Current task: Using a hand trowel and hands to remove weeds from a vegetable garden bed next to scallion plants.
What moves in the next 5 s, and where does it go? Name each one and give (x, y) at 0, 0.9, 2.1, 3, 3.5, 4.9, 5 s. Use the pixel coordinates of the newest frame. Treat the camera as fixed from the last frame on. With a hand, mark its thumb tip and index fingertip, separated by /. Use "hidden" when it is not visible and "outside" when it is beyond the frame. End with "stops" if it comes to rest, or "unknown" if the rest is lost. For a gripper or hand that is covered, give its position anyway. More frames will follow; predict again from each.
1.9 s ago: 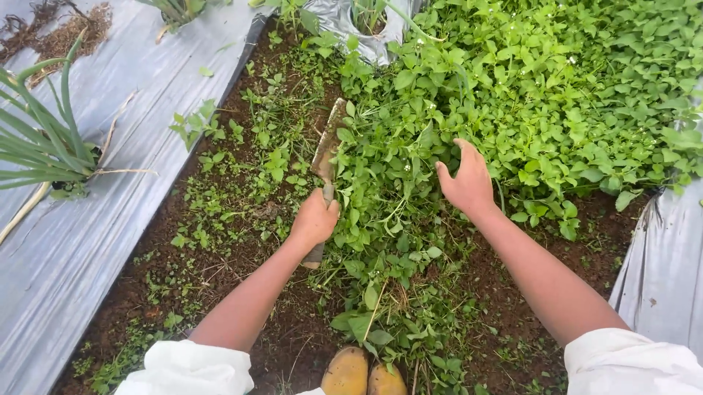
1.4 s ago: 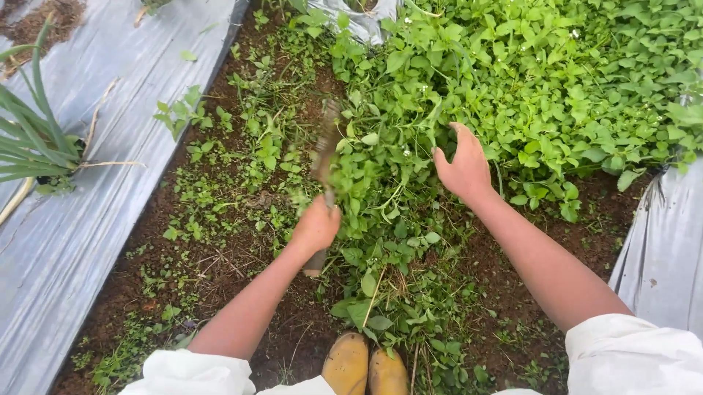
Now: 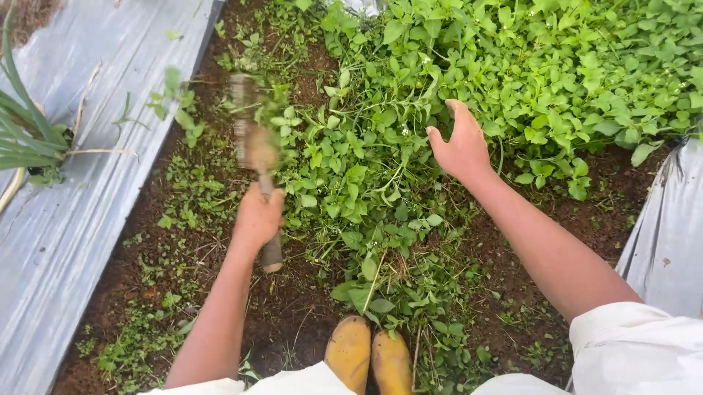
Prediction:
flat-bladed hand trowel: (259, 159) (226, 114) (269, 215) (261, 197) (331, 208) (295, 101) (325, 125)
bunch of cut leafy weeds: (360, 189) (360, 189) (360, 189) (360, 189) (385, 193) stops
left hand: (278, 192)/(279, 196) (261, 150)/(253, 152) (288, 255)/(283, 264) (299, 231)/(291, 228) (337, 231)/(331, 229) (326, 152)/(316, 150) (338, 170)/(328, 167)
right hand: (430, 128)/(448, 103) (438, 132)/(455, 108) (443, 136)/(461, 113) (446, 135)/(464, 112) (443, 131)/(461, 109) (445, 135)/(463, 115) (447, 134)/(465, 114)

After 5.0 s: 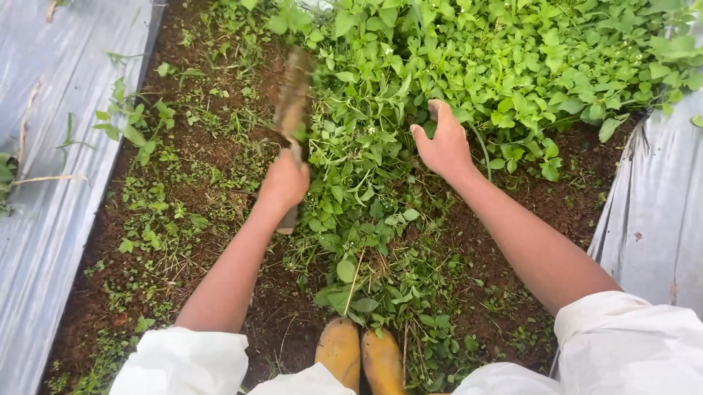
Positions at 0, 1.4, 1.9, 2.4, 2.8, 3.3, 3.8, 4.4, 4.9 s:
flat-bladed hand trowel: (289, 126) (214, 62) (221, 65) (215, 66) (221, 73) (225, 74) (265, 99) (300, 131) (285, 147)
left hand: (307, 172)/(297, 169) (228, 97)/(221, 99) (237, 99)/(232, 104) (227, 104)/(220, 100) (226, 113)/(221, 111) (239, 115)/(234, 109) (288, 139)/(273, 136) (318, 176)/(308, 171) (310, 186)/(303, 185)

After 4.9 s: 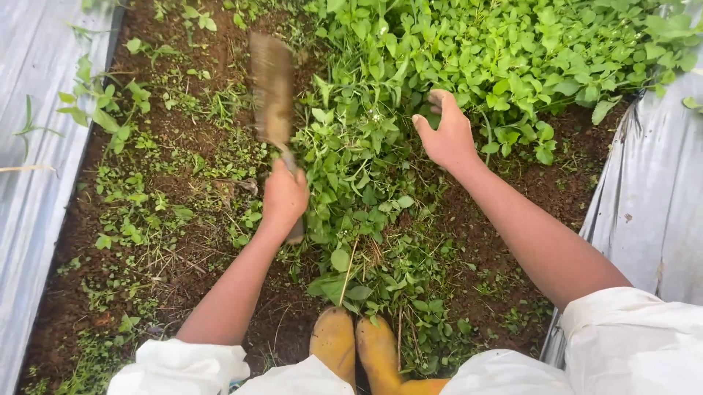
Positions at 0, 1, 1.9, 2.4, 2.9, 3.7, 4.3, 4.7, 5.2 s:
flat-bladed hand trowel: (276, 132) (234, 224) (311, 239) (332, 246) (260, 155) (338, 196) (325, 174) (317, 155) (289, 157)
bunch of cut leafy weeds: (351, 184) (351, 184) (351, 190) (368, 198) (362, 201) (377, 199) (376, 207) stops
left hand: (303, 173)/(296, 172) (279, 252)/(271, 255) (321, 268)/(323, 276) (340, 283)/(328, 264) (291, 194)/(288, 192) (344, 232)/(336, 211) (333, 211)/(325, 208) (326, 194)/(319, 192) (318, 198)/(312, 196)
right hand: (417, 116)/(433, 93) (424, 114)/(439, 89) (416, 111)/(430, 88) (432, 104)/(446, 82) (450, 94)/(463, 76) (436, 123)/(431, 119) (439, 126)/(432, 136) stops

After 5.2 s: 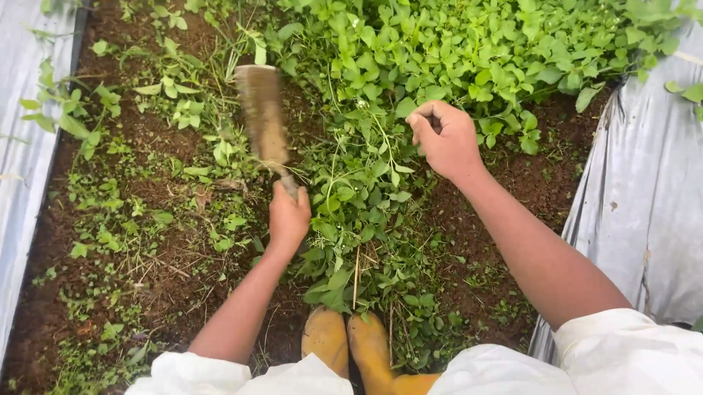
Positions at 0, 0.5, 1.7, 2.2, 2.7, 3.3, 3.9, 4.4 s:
flat-bladed hand trowel: (272, 154) (315, 188) (506, 114) (438, 142) (470, 115) (454, 119) (434, 142) (425, 127)
bunch of cut leafy weeds: (356, 204) (365, 202) (373, 202) (374, 210) stops
left hand: (303, 194)/(298, 193) (326, 240)/(324, 222) (366, 216)/(349, 188) (371, 242)/(359, 218) (372, 249)/(359, 217) (372, 254)/(359, 222) (369, 259)/(360, 228) (366, 263)/(361, 232)
right hand: (418, 117)/(410, 127) (410, 120)/(403, 126) (493, 138)/(480, 148) (427, 170)/(436, 173) (452, 152)/(456, 152) (453, 151)/(455, 154) (446, 169)/(444, 162) (432, 169)/(426, 160)

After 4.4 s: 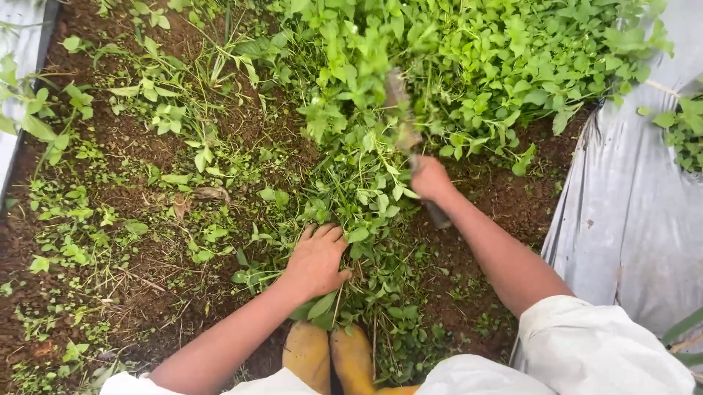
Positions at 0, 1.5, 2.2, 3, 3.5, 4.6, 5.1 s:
flat-bladed hand trowel: (406, 140) (434, 132) (415, 136) (391, 173) (388, 198) (398, 159) (388, 178)
bunch of cut leafy weeds: (354, 225) (343, 228) (345, 228) (351, 237) (348, 250) stops
left hand: (348, 278)/(343, 246) (349, 257)/(351, 237) (359, 281)/(360, 260) (330, 223)/(342, 209) (350, 249)/(327, 206) (315, 257)/(330, 257) (312, 261)/(325, 262)
right hand: (414, 181)/(407, 173) (426, 171)/(428, 174) (414, 177)/(413, 171) (418, 225)/(410, 214) (417, 240)/(412, 231) (412, 190)/(411, 195) (412, 209)/(406, 214)

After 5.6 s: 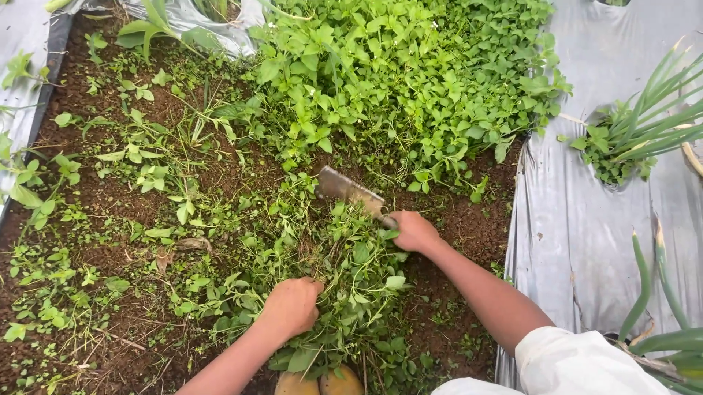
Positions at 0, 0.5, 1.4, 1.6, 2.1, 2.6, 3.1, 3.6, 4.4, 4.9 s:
flat-bladed hand trowel: (370, 205) (382, 189) (357, 208) (346, 204) (344, 192) (348, 222) (347, 250) (367, 227) (362, 194) (360, 245)
bunch of cut leafy weeds: (333, 283) (331, 282) (331, 281) (331, 281) (328, 291) (327, 284) (328, 305) (336, 296) (328, 300) (334, 310)
left hand: (301, 304)/(311, 301) (299, 304)/(314, 295) (312, 318)/(306, 320) (312, 317)/(307, 323) (316, 326)/(307, 339) (318, 338)/(309, 346) (323, 339)/(298, 316) (324, 291)/(315, 248) (313, 381)/(312, 385) (317, 311)/(318, 303)
right hand: (393, 233)/(392, 237) (389, 220)/(389, 220) (384, 232)/(384, 234) (386, 239)/(375, 242) (375, 216)/(369, 219) (366, 254)/(376, 255) (384, 266)/(384, 269) (402, 256)/(390, 242) (388, 226)/(388, 231) (392, 282)/(384, 284)

